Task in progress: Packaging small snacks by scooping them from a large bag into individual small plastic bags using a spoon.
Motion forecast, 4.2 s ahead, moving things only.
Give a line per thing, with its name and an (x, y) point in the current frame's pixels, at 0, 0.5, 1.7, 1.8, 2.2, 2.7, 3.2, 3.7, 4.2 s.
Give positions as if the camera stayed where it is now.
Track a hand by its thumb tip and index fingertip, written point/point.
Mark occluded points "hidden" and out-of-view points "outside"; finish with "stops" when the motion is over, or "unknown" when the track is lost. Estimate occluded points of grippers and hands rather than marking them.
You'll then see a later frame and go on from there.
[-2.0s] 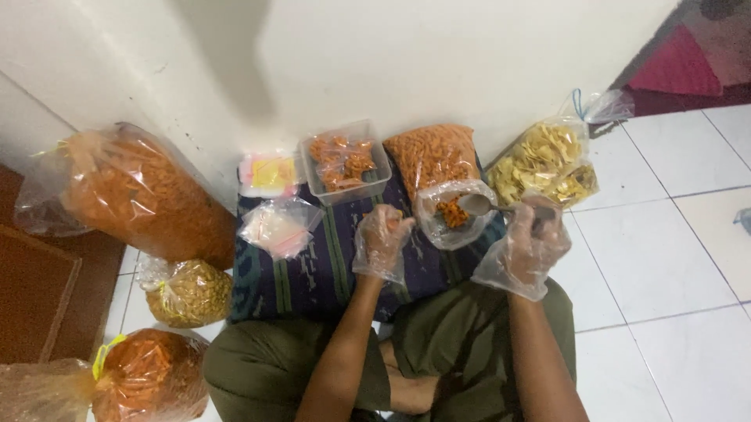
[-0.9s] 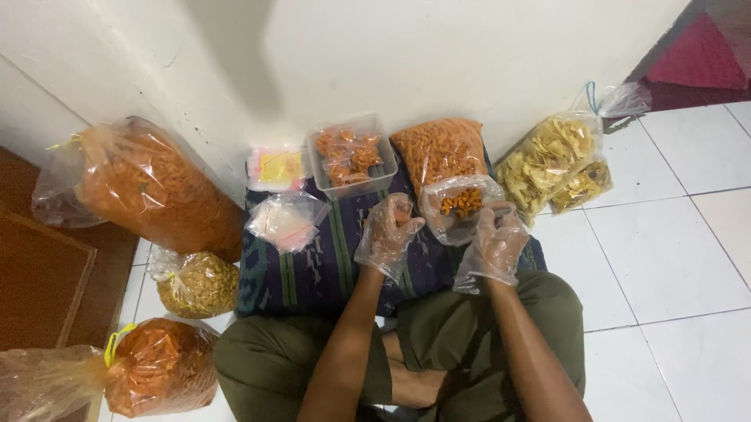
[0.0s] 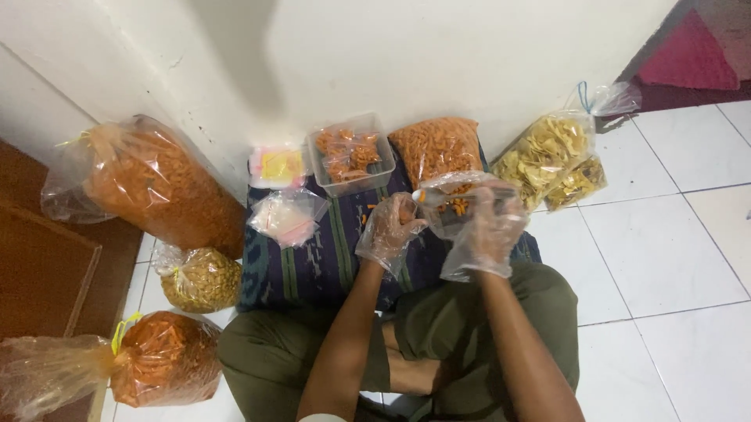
metal spoon: (458, 196) (487, 204) (494, 205) (490, 203) (445, 199) (470, 210) (475, 206) (469, 212) (467, 211)
right hand: (480, 185)/(477, 186) (510, 196)/(506, 195) (520, 193)/(524, 193) (515, 190)/(520, 190) (476, 194)/(468, 196) (486, 198)/(488, 203) stops

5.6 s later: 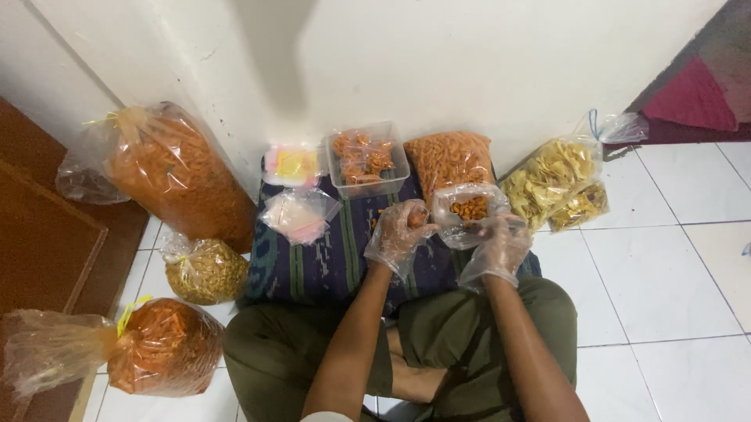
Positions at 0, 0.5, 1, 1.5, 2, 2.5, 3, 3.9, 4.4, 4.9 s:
metal spoon: (479, 230) (508, 225) (455, 212) (443, 212) (488, 222) (477, 229) (473, 236) stops
left hand: (442, 224)/(423, 212) (443, 226)/(426, 212) (441, 226)/(424, 209) (445, 226)/(428, 213) (435, 222)/(417, 213) (434, 217)/(411, 215) (433, 218)/(413, 214) (407, 213)/(407, 214) (388, 208)/(401, 206) (390, 203)/(395, 203)
right hand: (488, 220)/(491, 220) (537, 223)/(542, 220) (476, 206)/(469, 208) (445, 218)/(445, 214) (508, 219)/(511, 220) (501, 214)/(509, 216) (508, 214)/(542, 213) (417, 224)/(422, 221) (404, 144)/(408, 140) (414, 234)/(410, 231)

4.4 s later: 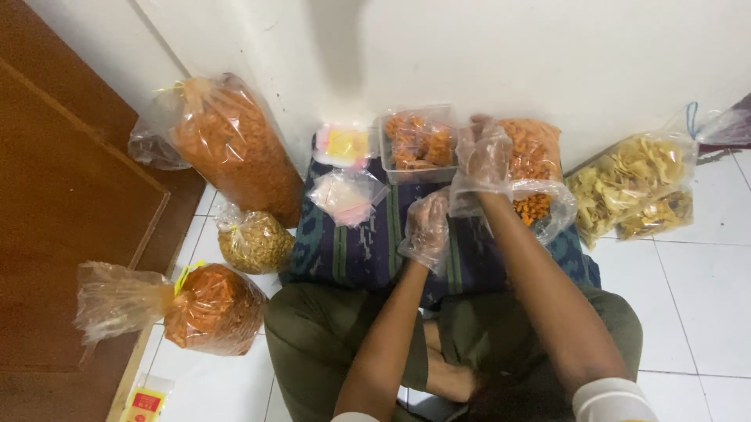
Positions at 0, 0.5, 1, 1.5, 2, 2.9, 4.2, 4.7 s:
small clear plastic snack bag: hidden hidden (345, 195) (365, 199) (405, 209) (415, 216) (413, 209) (414, 215)
left hand: (442, 199)/(455, 198) (443, 194)/(448, 194) (369, 215)/(364, 193) (356, 217)/(360, 200) (400, 208)/(405, 196) (406, 207)/(408, 204) (400, 210)/(402, 208) (405, 212)/(404, 210)
right hand: (465, 132)/(470, 127) (467, 230)/(463, 226) (432, 212)/(426, 207) (441, 206)/(441, 200) (418, 215)/(415, 212) (422, 212)/(422, 215) (425, 211)/(429, 212) (421, 216)/(424, 216)

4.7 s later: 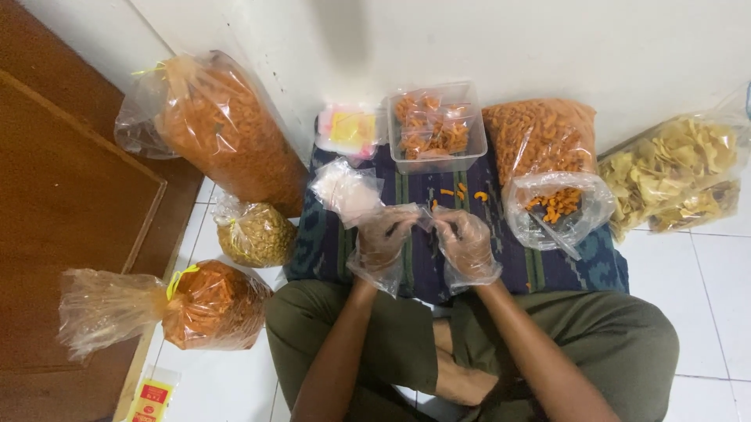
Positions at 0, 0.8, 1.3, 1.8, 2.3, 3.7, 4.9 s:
small clear plastic snack bag: (425, 218) (427, 216) (434, 218) (419, 221) (439, 213) (445, 213) (455, 208)
left hand: (414, 216)/(414, 213) (425, 223)/(426, 219) (429, 226)/(428, 191) (429, 219)/(419, 207) (435, 213)/(424, 184) (449, 204)/(441, 203) (456, 204)/(449, 193)
right hand: (433, 217)/(437, 217) (433, 216)/(430, 224) (437, 216)/(438, 218) (431, 224)/(424, 221) (446, 214)/(450, 222) (442, 220)/(449, 218) (465, 208)/(461, 217)

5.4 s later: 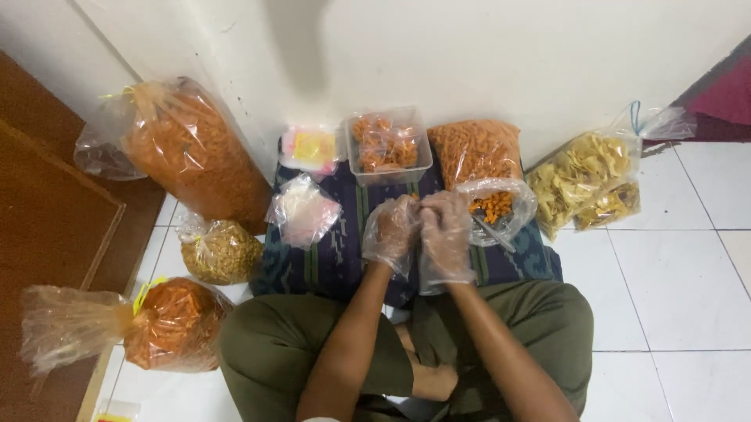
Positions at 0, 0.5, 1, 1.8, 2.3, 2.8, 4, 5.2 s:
metal spoon: (493, 233) (491, 230) (488, 205) (513, 214) (522, 218) (497, 206) (530, 218) (494, 219)
small clear plastic snack bag: (414, 206) (425, 203) (430, 205) (434, 211) (433, 214) (439, 211) stops
left hand: (433, 216)/(410, 205) (455, 208)/(430, 200) (461, 210)/(433, 203) (467, 216)/(437, 209) (468, 216)/(439, 213) (475, 222)/(444, 210) (467, 218)/(441, 214) (467, 221)/(441, 209)
right hand: (423, 210)/(422, 209) (490, 234)/(503, 227) (485, 203)/(503, 198) (534, 214)/(531, 214) (546, 219)/(545, 215) (519, 201)/(515, 205) (555, 217)/(556, 214) (516, 211)/(515, 224)

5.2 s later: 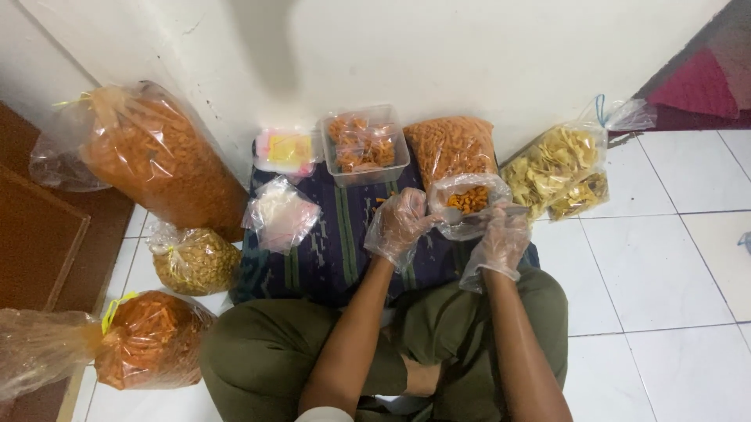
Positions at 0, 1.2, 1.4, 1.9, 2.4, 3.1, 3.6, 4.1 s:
metal spoon: (472, 215) (488, 216) (479, 217) (497, 218) (455, 205) (474, 213) (490, 213) (469, 216)
left hand: (445, 218)/(419, 207) (447, 219)/(424, 212) (443, 212)/(422, 213) (442, 212)/(420, 192) (445, 215)/(424, 200) (440, 211)/(413, 195) (441, 203)/(405, 190) (440, 209)/(415, 195)
right hand: (492, 206)/(492, 219) (505, 214)/(506, 214) (479, 209)/(482, 217) (519, 216)/(513, 221) (482, 207)/(477, 204) (480, 212)/(491, 206) (510, 208)/(509, 212) (485, 210)/(487, 209)

